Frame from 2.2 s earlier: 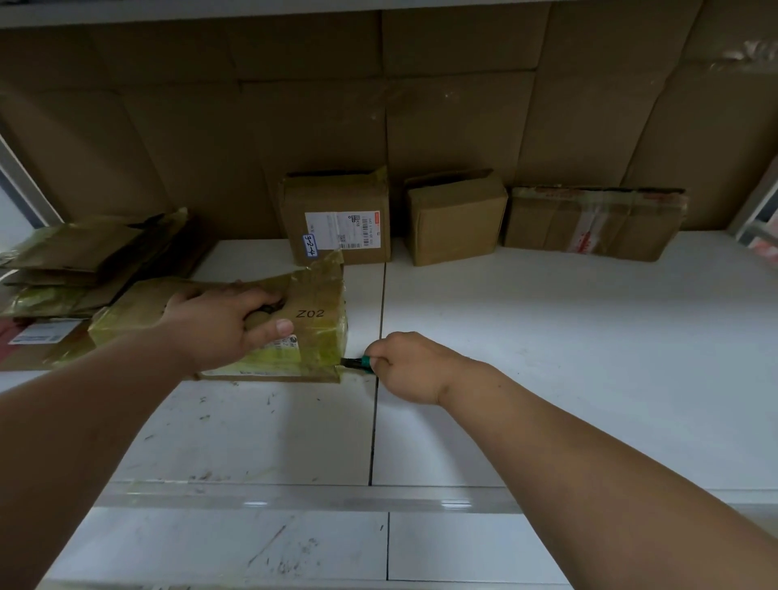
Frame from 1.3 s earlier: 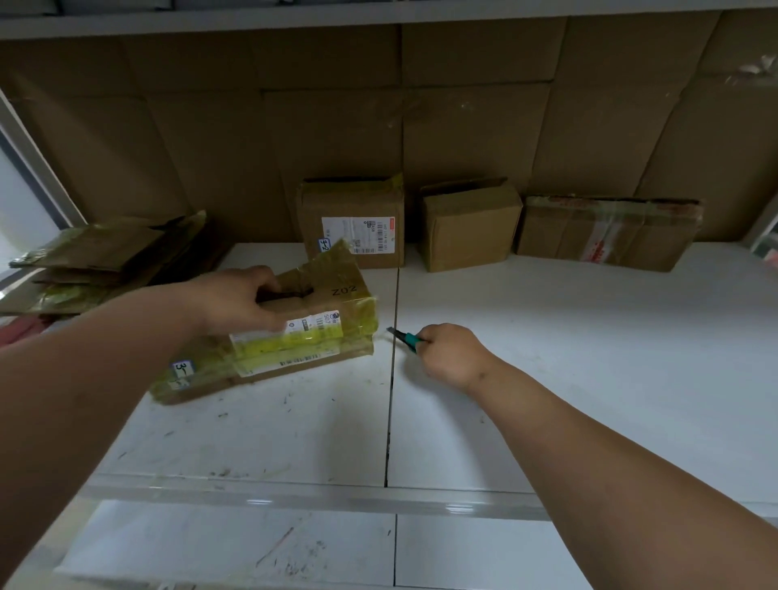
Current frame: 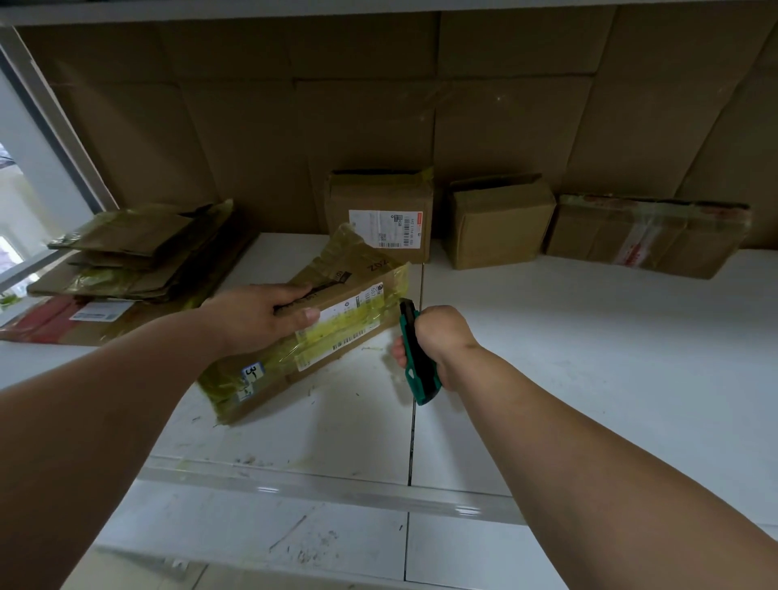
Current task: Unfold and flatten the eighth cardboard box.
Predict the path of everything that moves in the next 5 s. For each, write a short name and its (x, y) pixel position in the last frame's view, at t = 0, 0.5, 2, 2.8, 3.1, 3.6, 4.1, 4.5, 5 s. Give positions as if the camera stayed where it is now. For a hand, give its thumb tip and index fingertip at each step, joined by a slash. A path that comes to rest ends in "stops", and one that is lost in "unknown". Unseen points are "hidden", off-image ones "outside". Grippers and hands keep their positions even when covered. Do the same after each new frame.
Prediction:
long cardboard box with yellow tape: (306, 326) (308, 326) (299, 322) (295, 316) (292, 315) (295, 315) (284, 313) (290, 317) (290, 319)
green utility knife: (417, 355) (395, 366) (343, 412) (330, 434) (343, 433) (349, 446) (397, 443) (394, 437) (371, 423)
left hand: (320, 309)/(313, 284) (321, 306)/(313, 283) (300, 323)/(293, 277) (286, 318)/(276, 271) (306, 324)/(284, 274) (287, 354)/(280, 285) (305, 331)/(272, 284) (308, 344)/(278, 287) (309, 343)/(277, 286)
right hand: (424, 330)/(401, 335) (379, 341)/(375, 342) (326, 374)/(321, 379) (300, 405)/(292, 406) (315, 406)/(311, 409) (319, 417)/(314, 419) (366, 394)/(356, 398) (366, 375)/(348, 369) (362, 381)/(347, 400)

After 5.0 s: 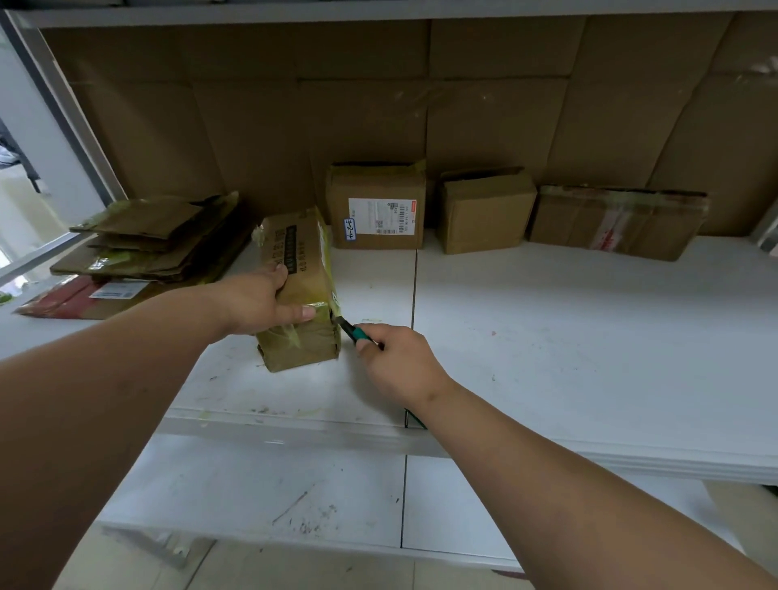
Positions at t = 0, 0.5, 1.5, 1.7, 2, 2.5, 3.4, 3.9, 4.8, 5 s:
long cardboard box with yellow tape: (299, 288) (291, 288) (294, 286) (294, 286) (293, 284) (289, 284) (313, 296) (327, 296) (321, 294) (319, 292)
green utility knife: (374, 353) (315, 352) (384, 351) (373, 340) (372, 345) (368, 359) stops
left hand: (316, 307)/(287, 260) (311, 303)/(288, 264) (299, 305)/(296, 263) (296, 299)/(297, 264) (285, 289)/(279, 258) (272, 287)/(266, 267) (297, 330)/(279, 259) (251, 302)/(269, 253) (260, 317)/(257, 269) (255, 308)/(257, 258)
right hand: (364, 338)/(351, 354) (351, 355)/(342, 370) (419, 356)/(414, 343) (406, 343)/(399, 327) (323, 327)/(319, 290) (304, 326)/(306, 277) (331, 321)/(310, 311) (405, 284)/(439, 256) (384, 321)/(408, 264) (377, 312)/(411, 257)

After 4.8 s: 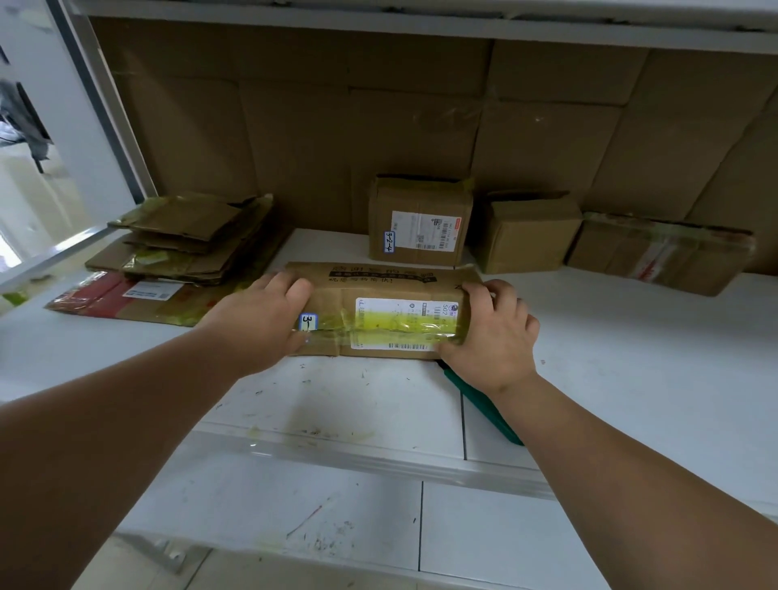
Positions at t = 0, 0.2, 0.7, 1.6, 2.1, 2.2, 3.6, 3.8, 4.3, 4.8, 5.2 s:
long cardboard box with yellow tape: (374, 311) (374, 310) (383, 308) (386, 300) (380, 297) (380, 297) (343, 317) (336, 318) (340, 334) stops
left hand: (311, 332)/(311, 282) (310, 323)/(311, 271) (308, 254)/(292, 271) (331, 297)/(290, 250) (309, 275)/(275, 239) (302, 264)/(270, 239) (219, 299)/(230, 269) (253, 319)/(224, 281) (255, 335)/(250, 283) (238, 336)/(249, 279) (271, 348)/(266, 264)
right hand: (437, 343)/(465, 287) (431, 334)/(469, 279) (464, 270)/(496, 274) (450, 294)/(486, 277) (483, 268)/(478, 286) (492, 267)/(481, 278) (456, 340)/(434, 286) (437, 355)/(411, 291) (421, 396)/(389, 332) (416, 409)/(396, 358) (400, 407)/(386, 354)

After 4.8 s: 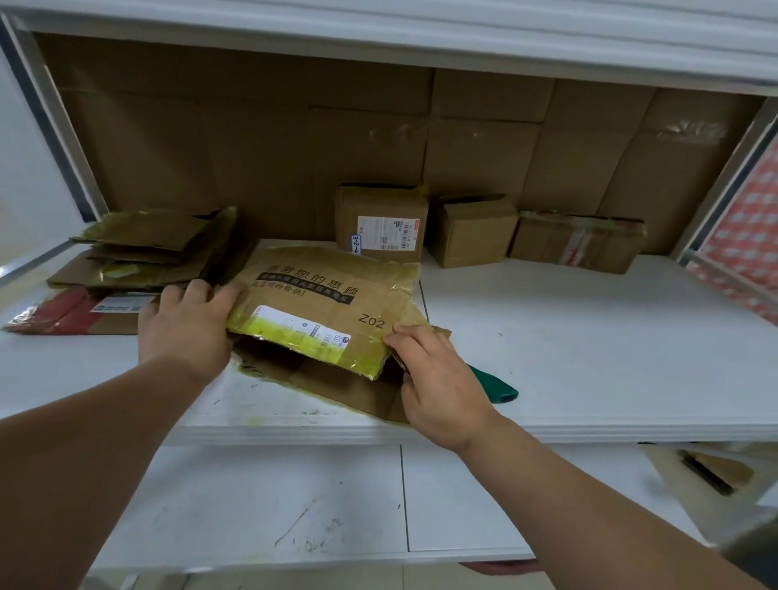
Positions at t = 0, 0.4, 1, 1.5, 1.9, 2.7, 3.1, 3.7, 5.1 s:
long cardboard box with yellow tape: (326, 321) (328, 318) (343, 317) (329, 319) (328, 318) (336, 316) (337, 324) (398, 326) (390, 332)
green utility knife: (486, 383) (486, 383) (486, 383) (486, 383) (486, 383) (486, 383) (446, 349) (495, 374) hidden
left hand: (230, 334)/(237, 280) (262, 343)/(253, 265) (323, 346)/(379, 302) (325, 326)/(319, 313) (317, 344)/(313, 302) (398, 294)/(322, 283) (370, 295)/(342, 300) (375, 295)/(384, 298) (382, 304)/(391, 304)
right hand: (407, 375)/(385, 334) (392, 375)/(375, 333) (439, 317)/(426, 308) (378, 338)/(387, 340) (366, 355)/(360, 326) (385, 380)/(351, 364) (434, 357)/(431, 337) (458, 342)/(461, 335) (446, 289)/(454, 282)

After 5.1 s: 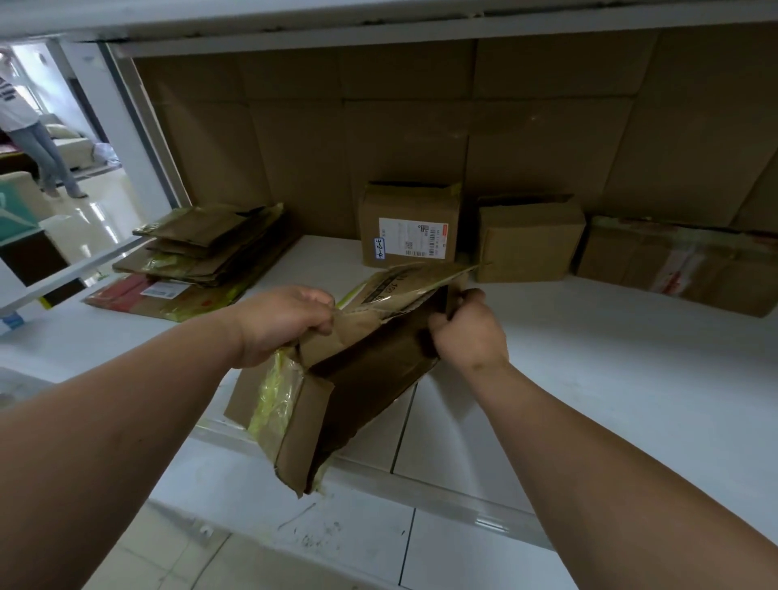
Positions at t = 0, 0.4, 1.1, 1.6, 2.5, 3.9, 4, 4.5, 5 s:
long cardboard box with yellow tape: (346, 359) (371, 367) (382, 389) (372, 393) (380, 410) (378, 405) (374, 407) (323, 356) (209, 323)
left hand: (327, 328)/(328, 331) (362, 351)/(358, 360) (369, 436)/(368, 365) (331, 397)/(316, 347) (350, 384)/(365, 343) (329, 383)/(317, 379) (326, 387)/(324, 379) (259, 345)/(255, 325) (128, 319)/(127, 298)
right hand: (441, 313)/(459, 305) (507, 311)/(510, 298) (374, 401)/(425, 334) (352, 421)/(410, 347) (362, 378)/(387, 343) (365, 375)/(392, 339) (364, 377)/(391, 341) (354, 349)/(412, 309) (211, 368)/(225, 348)

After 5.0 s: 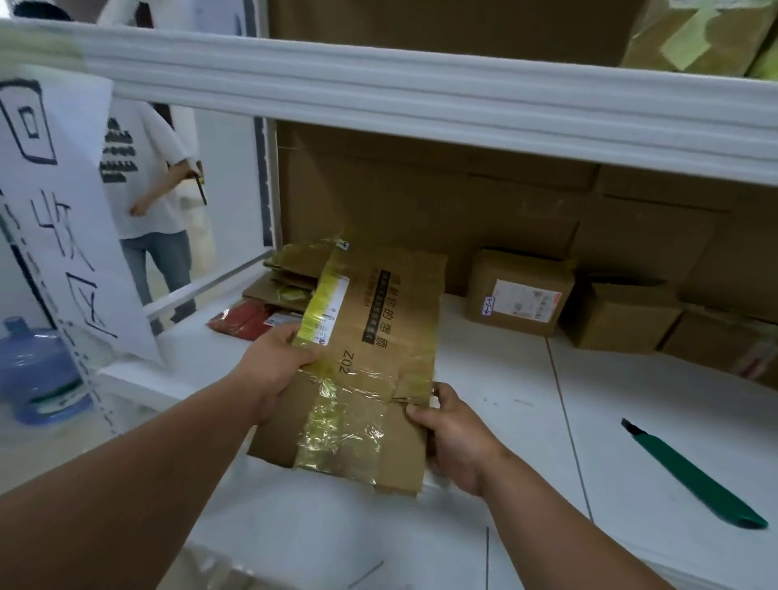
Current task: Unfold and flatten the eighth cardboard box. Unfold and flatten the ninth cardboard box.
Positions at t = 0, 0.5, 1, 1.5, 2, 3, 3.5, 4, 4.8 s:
long cardboard box with yellow tape: (360, 362) (350, 321) (330, 283) (324, 288) (324, 296) (297, 272) stops
left hand: (320, 354)/(319, 333) (326, 286)/(323, 286) (289, 252)/(289, 236) (295, 275)/(291, 262) (309, 292)/(292, 273) (410, 288)/(401, 268) (480, 316)/(461, 291) (489, 309)/(465, 284) (490, 297)/(480, 279)
right hand: (403, 410)/(407, 391) (404, 325)/(404, 325) (366, 270)/(364, 277) (329, 276)/(358, 265) (311, 301)/(334, 283) (449, 330)/(453, 309) (546, 337)/(547, 309) (555, 318)/(550, 303) (552, 309)/(559, 293)

